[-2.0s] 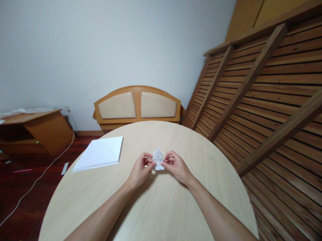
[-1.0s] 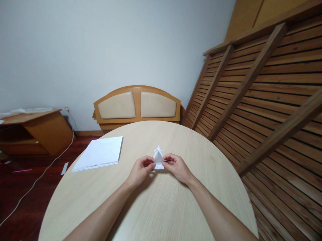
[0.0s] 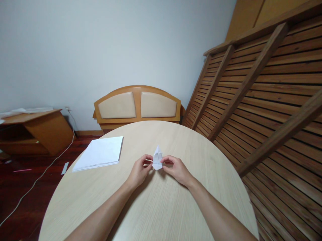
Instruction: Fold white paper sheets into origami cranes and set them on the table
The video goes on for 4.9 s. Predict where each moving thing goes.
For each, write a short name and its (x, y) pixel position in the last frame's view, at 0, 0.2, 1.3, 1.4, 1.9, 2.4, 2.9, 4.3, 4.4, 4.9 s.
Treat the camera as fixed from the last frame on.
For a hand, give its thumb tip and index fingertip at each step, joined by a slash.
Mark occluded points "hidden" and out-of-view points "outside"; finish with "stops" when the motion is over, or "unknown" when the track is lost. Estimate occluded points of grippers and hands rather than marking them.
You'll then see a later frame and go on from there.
white origami crane: (157, 159) (157, 161) (158, 169) (158, 168) (156, 159) (157, 153) (155, 156) (161, 162) stops
left hand: (155, 165)/(155, 161) (152, 166)/(155, 162) (154, 163)/(154, 163) (153, 161)/(153, 161) (154, 159)/(154, 159) (159, 164)/(156, 159) (160, 164)/(159, 163) (159, 169)/(161, 170) stops
right hand: (161, 167)/(160, 163) (162, 168)/(160, 167) (164, 165)/(161, 163) (165, 164)/(161, 160) (163, 161)/(163, 158) (163, 157)/(169, 156) (161, 159)/(168, 157) (167, 158)/(163, 152) (166, 160)/(164, 152) (168, 161)/(167, 158)

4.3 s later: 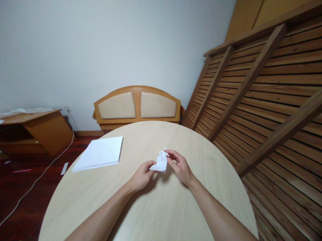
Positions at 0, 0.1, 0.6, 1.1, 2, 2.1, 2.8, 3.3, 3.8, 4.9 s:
left hand: (159, 169)/(161, 170) (159, 168)/(161, 170) (158, 165)/(159, 170) (158, 164)/(159, 167) (156, 163)/(156, 165) (155, 162)/(155, 163) (152, 163)/(152, 164) (157, 165)/(154, 167) (160, 166)/(158, 164) (160, 166)/(155, 164)
right hand: (167, 158)/(163, 152) (166, 160)/(163, 153) (167, 161)/(167, 158) (169, 156)/(165, 153) (166, 157)/(163, 154) (165, 158)/(163, 155) (160, 166)/(160, 159) (160, 164)/(158, 161) (162, 163)/(161, 159) (163, 159)/(168, 143)

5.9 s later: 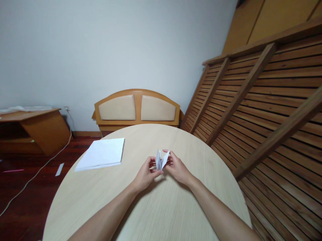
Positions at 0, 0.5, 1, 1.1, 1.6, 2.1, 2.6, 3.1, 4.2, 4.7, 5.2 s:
white origami crane: (162, 161) (161, 162) (160, 164) (158, 165) (160, 164) (162, 164) (160, 163) (162, 166) (180, 140) (182, 136) (184, 138)
left hand: (164, 171)/(159, 162) (160, 172)/(156, 159) (161, 171)/(157, 156) (161, 170)/(156, 154) (160, 167)/(163, 161) (156, 173)/(161, 172) (156, 172)/(162, 171) (157, 175)/(162, 173) (158, 169)/(160, 159) (158, 167)/(160, 157) (158, 169)/(159, 160)
right hand: (163, 164)/(162, 151) (163, 158)/(163, 151) (163, 158)/(162, 152) (160, 163)/(161, 154) (162, 161)/(162, 161) (164, 159)/(165, 156) (162, 159)/(162, 161) (167, 160)/(167, 162) (184, 135)/(185, 136) (184, 133)/(187, 132) (180, 143)/(184, 140)

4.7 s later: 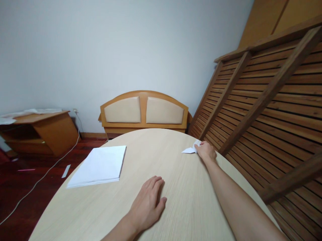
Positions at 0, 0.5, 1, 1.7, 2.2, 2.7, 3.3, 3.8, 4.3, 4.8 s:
white paper sheet: (100, 165) (100, 165) (95, 166) (101, 160) (152, 194) (167, 205) (169, 197) (170, 196) (165, 192) (164, 190)
left hand: (163, 198)/(165, 183) (163, 204)/(165, 188) (131, 171)/(124, 160) (117, 174)/(117, 175) outside (168, 212)/(165, 187) (167, 210)/(167, 186) (164, 207)/(159, 184) (160, 213)/(161, 188) (164, 231)/(164, 197)
right hand: (196, 145)/(200, 144) (192, 160)/(197, 157) (173, 195)/(179, 179) (174, 195)/(179, 180) (178, 192)/(177, 179) (170, 196)/(166, 180) (167, 195)/(166, 178) (172, 201)/(175, 179) (169, 226)/(166, 192) (173, 240)/(166, 202)

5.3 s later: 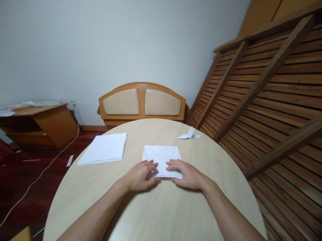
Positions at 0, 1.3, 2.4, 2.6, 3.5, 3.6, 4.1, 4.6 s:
left hand: (157, 181)/(160, 174) (160, 174)/(161, 159) (160, 172)/(162, 157) (162, 174)/(161, 161) (159, 175)/(159, 164) (158, 174)/(158, 163) (157, 172)/(158, 166) (155, 168)/(160, 167)
right hand: (172, 180)/(166, 171) (161, 169)/(160, 156) (167, 164)/(172, 154) (169, 163)/(174, 154) (171, 169)/(171, 162) (169, 179)/(168, 161) (167, 177)/(165, 161) (172, 165)/(171, 167)

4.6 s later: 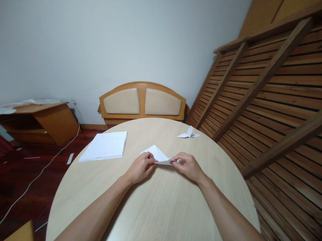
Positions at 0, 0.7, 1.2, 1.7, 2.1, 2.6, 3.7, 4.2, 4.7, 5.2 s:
white paper sheet: (157, 156) (165, 157) (161, 157) (160, 161) (161, 163) (163, 162) (162, 161) stops
left hand: (154, 165)/(159, 163) (157, 163)/(155, 171) (154, 164)/(153, 147) (159, 171)/(160, 157) (158, 168)/(159, 157) (158, 168)/(157, 156) (160, 175)/(161, 161) (159, 169)/(160, 170) (158, 169)/(161, 163) (160, 168)/(159, 166)
right hand: (171, 162)/(170, 163) (170, 160)/(169, 151) (169, 161)/(169, 147) (160, 168)/(158, 156) (163, 165)/(161, 153) (169, 163)/(167, 153) (169, 163)/(165, 158) (163, 170)/(161, 158) (163, 173)/(161, 159) (164, 172)/(161, 161)

